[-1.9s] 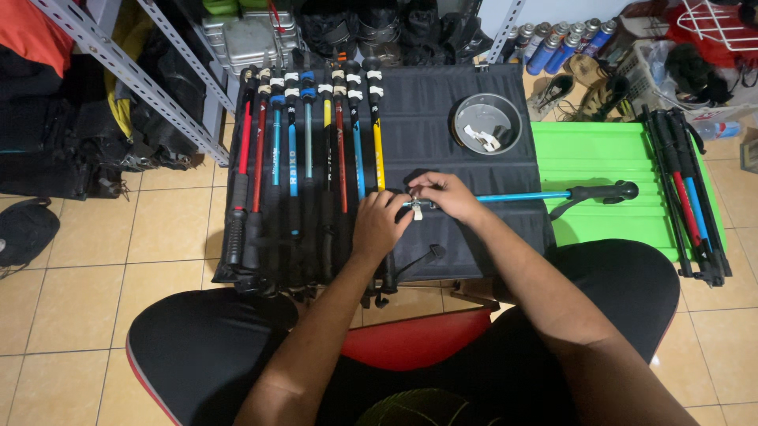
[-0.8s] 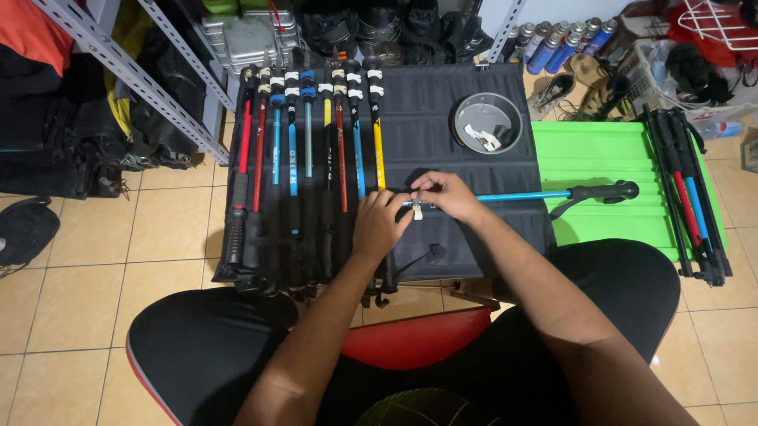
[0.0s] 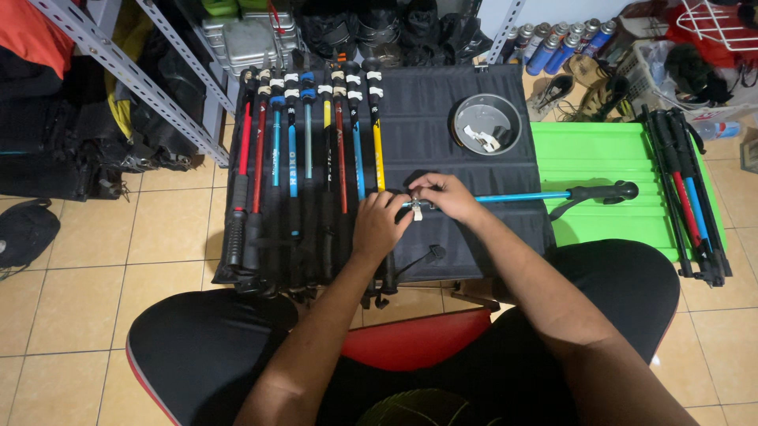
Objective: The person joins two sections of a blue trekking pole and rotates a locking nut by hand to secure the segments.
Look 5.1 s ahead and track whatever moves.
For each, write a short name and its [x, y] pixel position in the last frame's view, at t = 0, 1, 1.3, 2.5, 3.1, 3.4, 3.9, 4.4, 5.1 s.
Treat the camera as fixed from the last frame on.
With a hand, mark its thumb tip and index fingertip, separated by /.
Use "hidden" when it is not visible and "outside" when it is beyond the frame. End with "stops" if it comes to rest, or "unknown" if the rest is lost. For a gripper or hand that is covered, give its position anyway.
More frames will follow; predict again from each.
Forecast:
right hand: [417, 193]/[410, 185] [427, 199]/[422, 188] [428, 214]/[423, 199] [433, 214]/[435, 208] [427, 215]/[429, 210] [427, 214]/[430, 210] [422, 219]/[424, 211] [415, 223]/[423, 209] [409, 227]/[420, 211]

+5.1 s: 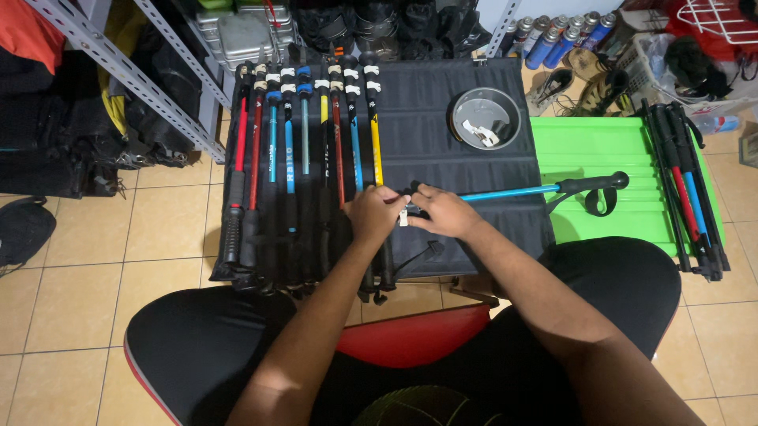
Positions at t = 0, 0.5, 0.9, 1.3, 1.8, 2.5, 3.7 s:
left hand: [409, 198]/[397, 199] [404, 195]/[395, 196] [413, 217]/[400, 197] [405, 215]/[401, 194] [407, 218]/[399, 198] [405, 211]/[399, 197] [386, 201]/[366, 160]
right hand: [407, 223]/[418, 207] [410, 221]/[420, 206] [412, 215]/[421, 201] [418, 214]/[422, 200] [417, 210]/[419, 204] [425, 210]/[430, 196] [446, 184]/[452, 180]

